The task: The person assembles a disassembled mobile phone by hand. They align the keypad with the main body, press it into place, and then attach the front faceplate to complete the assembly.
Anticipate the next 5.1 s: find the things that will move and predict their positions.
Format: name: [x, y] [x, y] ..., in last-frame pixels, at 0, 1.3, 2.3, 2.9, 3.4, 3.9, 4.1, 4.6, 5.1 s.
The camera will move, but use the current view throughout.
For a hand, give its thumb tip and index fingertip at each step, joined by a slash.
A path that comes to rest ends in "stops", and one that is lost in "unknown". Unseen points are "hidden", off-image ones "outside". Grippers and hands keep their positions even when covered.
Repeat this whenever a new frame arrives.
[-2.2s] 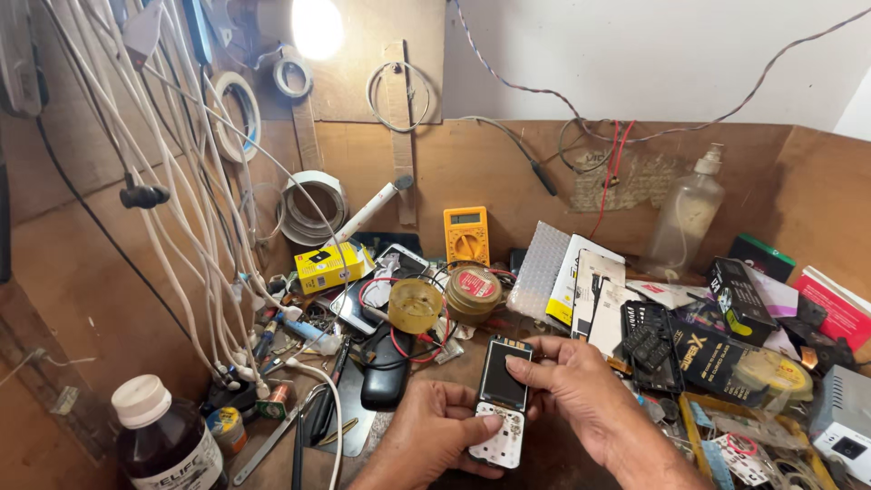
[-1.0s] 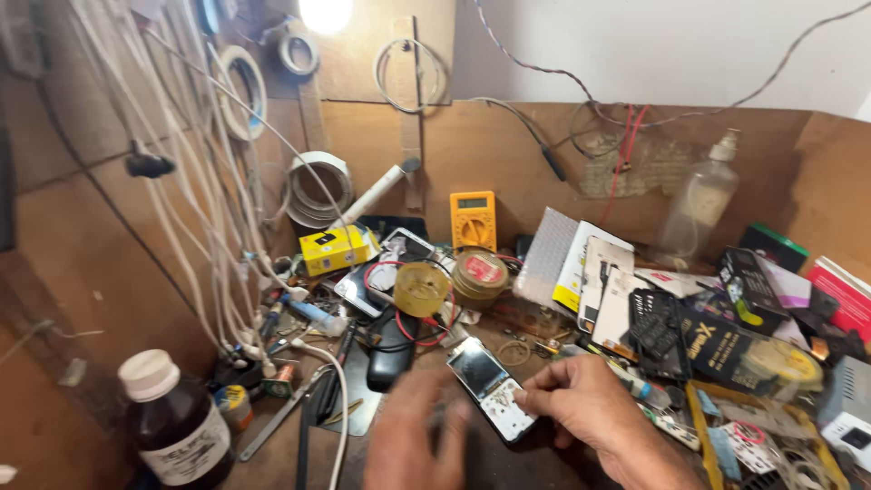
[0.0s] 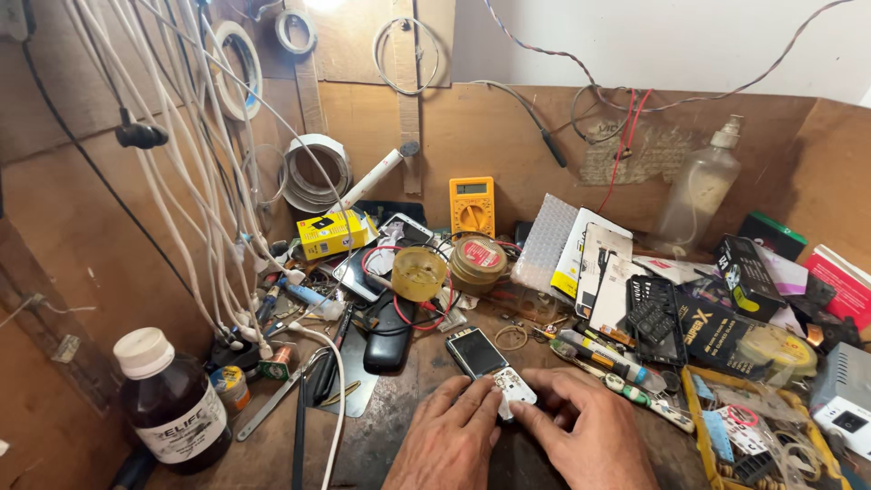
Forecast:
phone body with screen and white key contacts: [491, 370] [485, 360] [484, 350] outside [489, 370] [480, 353] [473, 363] [480, 355] [481, 353]
left hand: [492, 437]/[493, 390] [471, 437]/[493, 384] [469, 424]/[491, 370] outside [469, 471]/[497, 402] [469, 420]/[486, 371] [462, 433]/[480, 382] [468, 435]/[488, 375] [466, 437]/[480, 374]
right hand: [514, 404]/[525, 372] [509, 404]/[521, 359] [512, 397]/[519, 358] outside [532, 432]/[537, 391] [507, 392]/[509, 360] [500, 403]/[501, 368] [511, 397]/[512, 363] [521, 390]/[525, 361]

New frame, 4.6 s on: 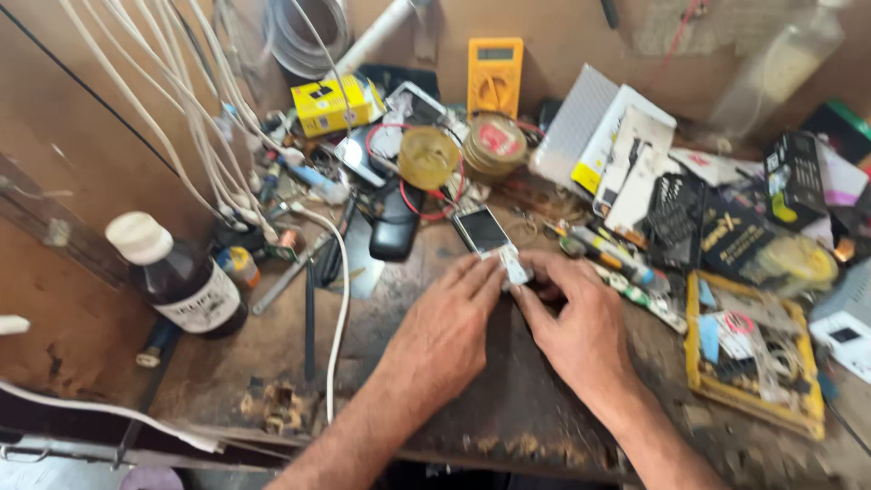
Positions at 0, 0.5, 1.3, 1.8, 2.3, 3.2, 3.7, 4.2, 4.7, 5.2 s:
left hand: [473, 322]/[498, 267] [470, 323]/[489, 265] [472, 330]/[491, 274] [469, 328]/[492, 270] [474, 324]/[492, 269] [473, 324]/[490, 270] [475, 328]/[488, 282] [476, 324]/[489, 280] [471, 325]/[488, 271] [473, 323]/[490, 271]
right hand: [520, 289]/[524, 256] [530, 282]/[537, 254] [525, 285]/[531, 249] [523, 285]/[527, 247] [517, 288]/[520, 252] [497, 252]/[507, 219] [466, 244]/[499, 226] [465, 241]/[496, 229] [517, 226]/[536, 221] [509, 300]/[517, 250]

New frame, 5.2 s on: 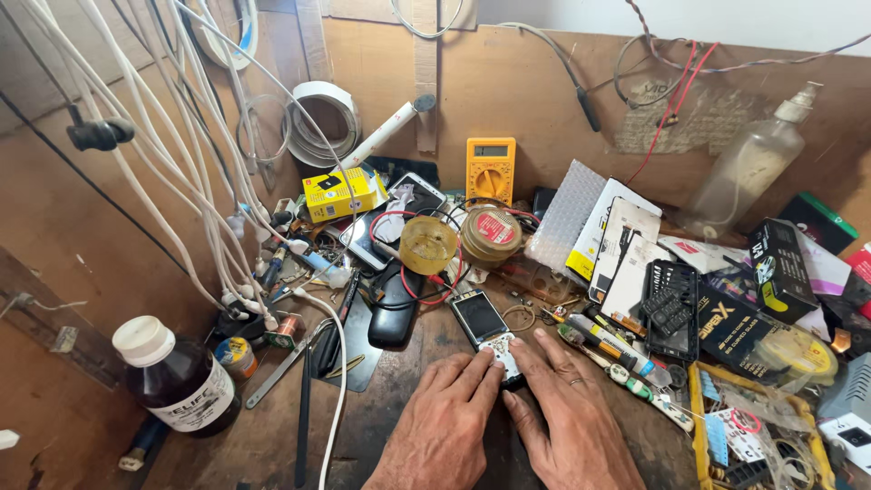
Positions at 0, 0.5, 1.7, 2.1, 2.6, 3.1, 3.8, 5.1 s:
black rubber keypad: [668, 312] [668, 312] [668, 312] [668, 312] [668, 312] [685, 307] [707, 302] [565, 330]
white and green toothbrush: [642, 391] [642, 391] [642, 391] [642, 391] [642, 391] [642, 391] [642, 391] [599, 346]
left hand: [474, 418]/[491, 361] [473, 424]/[492, 362] [479, 417]/[497, 361] [478, 416]/[498, 363] [477, 415]/[496, 363] [509, 404]/[522, 349] [636, 307]/[635, 298] [540, 312]/[554, 298]
right hand: [512, 395]/[520, 341] [511, 398]/[519, 342] [511, 401]/[522, 342] [512, 401]/[523, 342] [511, 400]/[522, 344] [638, 335]/[647, 316] [674, 306]/[687, 300] [593, 370]/[579, 315]

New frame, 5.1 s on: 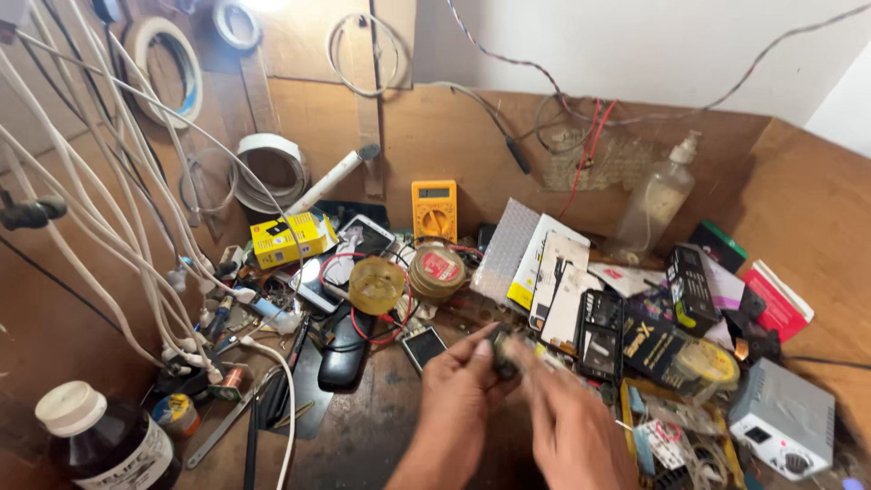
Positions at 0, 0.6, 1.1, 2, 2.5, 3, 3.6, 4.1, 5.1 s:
black phone front faceplate: [600, 335] [600, 335] [600, 335] [597, 334] [591, 332] [469, 373] [330, 383] [322, 390] [338, 401]
black rubber keypad: [502, 354] [535, 337] [523, 336] [539, 384] [550, 417] [534, 447] stops
white and green toothbrush: [528, 367] [534, 358] [555, 359] [620, 321] [625, 319] [508, 349] [328, 400] [316, 407] [292, 389]
left hand: [481, 338]/[495, 323] [514, 335]/[525, 318] [504, 340]/[514, 325] [541, 397]/[532, 374] [534, 388]/[532, 370] [423, 334]/[478, 332] [283, 359]/[345, 347] [281, 364]/[329, 349] [326, 368]/[348, 348]
right hand: [530, 390]/[516, 339] [561, 388]/[542, 341] [560, 393]/[544, 348] [602, 347]/[631, 351] [612, 343]/[629, 352] [490, 365]/[501, 352] [381, 424]/[326, 377] [366, 423]/[318, 370] [357, 387]/[332, 343]

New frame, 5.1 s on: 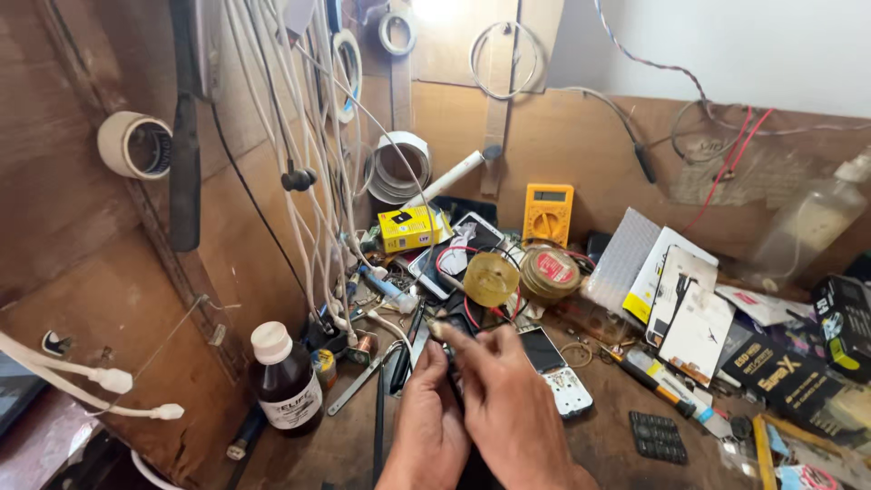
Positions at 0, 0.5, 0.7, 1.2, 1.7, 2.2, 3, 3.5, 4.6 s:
black phone front faceplate: [449, 367] [462, 360] [457, 351] [448, 332] [460, 349] [470, 347] [482, 368] [538, 399] [498, 399]
black rubber keypad: [657, 437] [657, 437] [657, 437] [657, 437] [657, 437] [657, 437] [657, 437] [658, 421] [619, 401]
white and green toothbrush: [446, 338] [478, 333] [488, 364] [496, 369] [510, 381] [574, 373] [656, 385] hidden hidden
left hand: [436, 339]/[455, 325] [435, 333]/[453, 324] [424, 317]/[450, 309] [410, 310]/[434, 296] [421, 319]/[448, 304] [431, 313]/[457, 304] [453, 327]/[494, 334] [531, 413]/[510, 378] [449, 353]/[494, 348]
right hand: [474, 355]/[455, 313] [482, 351]/[468, 315] [501, 371]/[479, 337] [501, 398]/[481, 358] [503, 385]/[487, 353] [572, 384]/[569, 351] [653, 396]/[660, 378] [645, 436]/[645, 388] [639, 407]/[638, 382]

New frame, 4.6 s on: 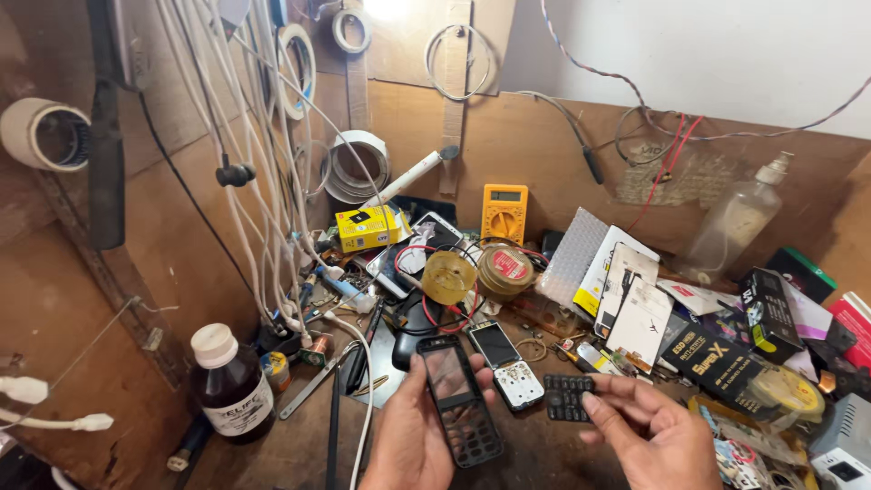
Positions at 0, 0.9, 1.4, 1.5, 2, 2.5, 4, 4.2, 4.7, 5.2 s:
black phone front faceplate: [459, 402] [479, 366] [490, 347] [508, 351] [533, 355] [530, 360] [509, 349] [506, 348] [510, 348] [559, 335]
black rubber keypad: [569, 399] [485, 396] [509, 382] [514, 379] [539, 387] [540, 393] [519, 368] [515, 365] [518, 376] [565, 360]
left hand: [411, 357]/[456, 351] [437, 328]/[480, 324] [469, 317]/[488, 317] [482, 319]/[496, 318] [516, 374]/[519, 372] [511, 380]/[514, 379] [486, 354]/[498, 369] [483, 352]/[499, 361] [498, 364]/[501, 364] [531, 411]/[476, 311]
right hand: [595, 404]/[594, 381] [528, 424]/[505, 410] [510, 391]/[511, 373] [531, 377]/[536, 372] [567, 371]/[550, 368] [565, 374]/[548, 375] [513, 384]/[533, 365] [508, 381]/[526, 355] [546, 358]/[535, 362] [591, 350]/[584, 354]

